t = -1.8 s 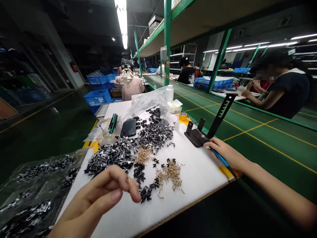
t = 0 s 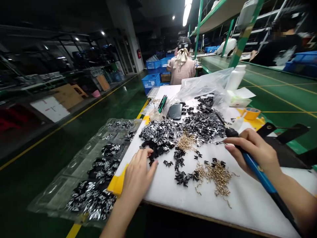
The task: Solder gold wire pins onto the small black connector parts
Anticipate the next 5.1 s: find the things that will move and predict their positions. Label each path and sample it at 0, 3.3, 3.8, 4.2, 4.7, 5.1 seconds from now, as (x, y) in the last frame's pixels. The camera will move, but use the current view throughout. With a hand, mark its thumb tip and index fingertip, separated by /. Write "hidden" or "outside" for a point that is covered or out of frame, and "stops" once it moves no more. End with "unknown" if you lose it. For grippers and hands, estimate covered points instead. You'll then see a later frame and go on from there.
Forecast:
blue soldering iron: (249, 161) (234, 145) (225, 152) (236, 153) (224, 142) (223, 145)
small black connector part: hidden hidden (152, 152) (170, 136) (187, 128) (186, 133)
left hand: (156, 159)/(153, 152) (150, 154)/(147, 147) (155, 157)/(155, 149) (174, 140)/(170, 133) (191, 128)/(190, 128) (191, 134)/(193, 130)
right hand: (225, 145)/(225, 141) (215, 135)/(211, 131) (208, 144)/(209, 143) (215, 139)/(215, 139) (210, 136)/(211, 135) (209, 138)/(207, 135)

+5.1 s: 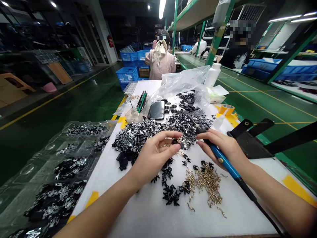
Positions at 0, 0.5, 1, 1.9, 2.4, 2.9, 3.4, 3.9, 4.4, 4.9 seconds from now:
blue soldering iron: (215, 151) (219, 149) (216, 152) (222, 147) (218, 156) (221, 154) (219, 160) (218, 157) (216, 158) (214, 153)
small black connector part: (175, 141) (178, 144) (160, 133) (143, 125) hidden hidden hidden (171, 149) (178, 155) (186, 160)
left hand: (181, 145)/(182, 136) (182, 147)/(180, 136) (163, 136)/(165, 132) (146, 127)/(151, 124) (162, 148)/(167, 142) (163, 147)/(165, 142) (163, 147)/(165, 142) (174, 152)/(177, 147) (181, 157)/(185, 149) (189, 167)/(196, 156)
right hand: (199, 144)/(197, 140) (200, 140)/(200, 138) (200, 145)/(199, 142) (200, 138)/(198, 133) (200, 149)/(201, 147) (202, 149)/(200, 149) (200, 152)/(197, 152) (198, 150)/(204, 156) (196, 151)/(206, 155) (195, 156)/(207, 155)

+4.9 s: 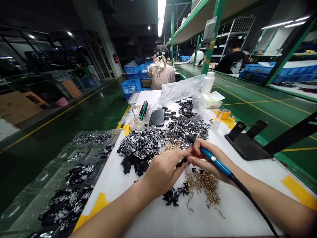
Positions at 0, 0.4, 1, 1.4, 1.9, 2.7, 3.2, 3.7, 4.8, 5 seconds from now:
blue soldering iron: (207, 153) (211, 153) (209, 158) (211, 157) (212, 156) (206, 163) (209, 162) (208, 156) (226, 160) (226, 159)
small black connector part: (182, 161) (178, 153) (183, 153) (184, 155) (184, 154) (182, 158) (183, 157) (182, 158) (168, 144) (168, 144)
left hand: (185, 167)/(191, 157) (184, 153)/(185, 149) (186, 159)/(182, 149) (186, 161)/(182, 151) (186, 158)/(182, 150) (184, 157)/(179, 152) (183, 155)/(184, 151) (184, 160)/(184, 152) (168, 147)/(160, 147) (169, 147)/(160, 148)
right hand: (189, 157)/(201, 156) (192, 155)/(203, 156) (190, 159)/(198, 157) (193, 161)/(200, 159) (194, 162)/(201, 161) (191, 166)/(196, 168) (193, 163)/(200, 164) (190, 159)/(200, 157) (213, 156)/(204, 157) (212, 156)/(204, 156)

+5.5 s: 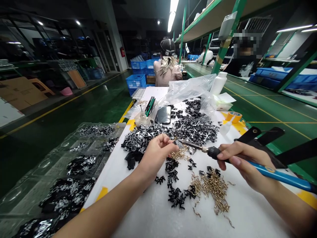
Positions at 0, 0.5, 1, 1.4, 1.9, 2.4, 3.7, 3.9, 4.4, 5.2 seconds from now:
blue soldering iron: (246, 164) (246, 164) (247, 166) (246, 165) (246, 162) (246, 157) (249, 158) (249, 158) (249, 156) (248, 145)
small black connector part: (178, 143) (178, 142) (177, 141) (178, 142) (178, 142) (179, 143) (178, 143) (178, 142) (178, 143) (173, 137)
left hand: (180, 147)/(167, 146) (178, 145)/(165, 145) (179, 146)/(166, 144) (179, 146)/(166, 145) (180, 147)/(166, 145) (180, 148)/(166, 146) (179, 146)/(166, 145) (179, 146)/(165, 145) (178, 146)/(164, 145) (175, 139)/(169, 136)
right hand: (230, 158)/(220, 159) (230, 158)/(221, 159) (231, 160)/(222, 162) (229, 160)/(222, 160) (231, 156)/(223, 159) (229, 150)/(222, 154) (236, 153)/(228, 155) (235, 152)/(227, 155) (235, 149)/(228, 154) (230, 135)/(218, 137)

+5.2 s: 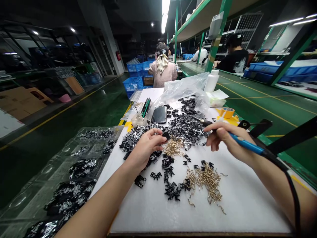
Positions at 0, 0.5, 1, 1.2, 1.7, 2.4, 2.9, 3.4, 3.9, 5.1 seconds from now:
blue soldering iron: (233, 138) (221, 151) (213, 149) (214, 149) (218, 143) (215, 151) (212, 152) (207, 153) (210, 156) (212, 155)
small black connector part: (166, 136) (174, 142) (175, 143) (178, 147) (179, 149) (188, 154) (186, 150) (185, 149) (186, 150) (187, 150)
left hand: (168, 137)/(163, 135) (173, 137)/(173, 137) (177, 142)/(178, 140) (179, 146)/(179, 144) (183, 153)/(182, 146) (192, 159)/(188, 148) (188, 152)/(182, 144) (186, 150)/(180, 144) (187, 156)/(184, 145) (186, 157)/(189, 147)
right hand: (216, 129)/(208, 133) (202, 142)/(211, 146) (215, 144)/(210, 143) (219, 144)/(208, 142) (208, 142)/(212, 142) (196, 152)/(206, 150) (194, 155)/(202, 152) stops

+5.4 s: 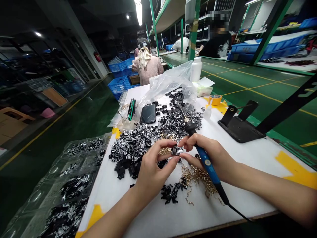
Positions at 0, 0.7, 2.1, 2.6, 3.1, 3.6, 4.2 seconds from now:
blue soldering iron: (202, 151) (198, 152) (195, 157) (195, 158) (197, 158) (195, 163) (198, 162)
small black connector part: (177, 151) (177, 150) (175, 149) (174, 150) (174, 151) (175, 157) (177, 155)
left hand: (177, 158)/(176, 145) (178, 156)/(174, 146) (176, 152)/(172, 145) (174, 152)/(172, 145) (173, 152)/(174, 144) (174, 155)/(173, 148) (178, 158)/(173, 147)
right hand: (184, 156)/(190, 152) (185, 156)/(190, 153) (184, 156)/(188, 157) (183, 158)/(186, 158) (183, 159)/(188, 158) (186, 162)/(187, 166) (187, 160)/(189, 165)

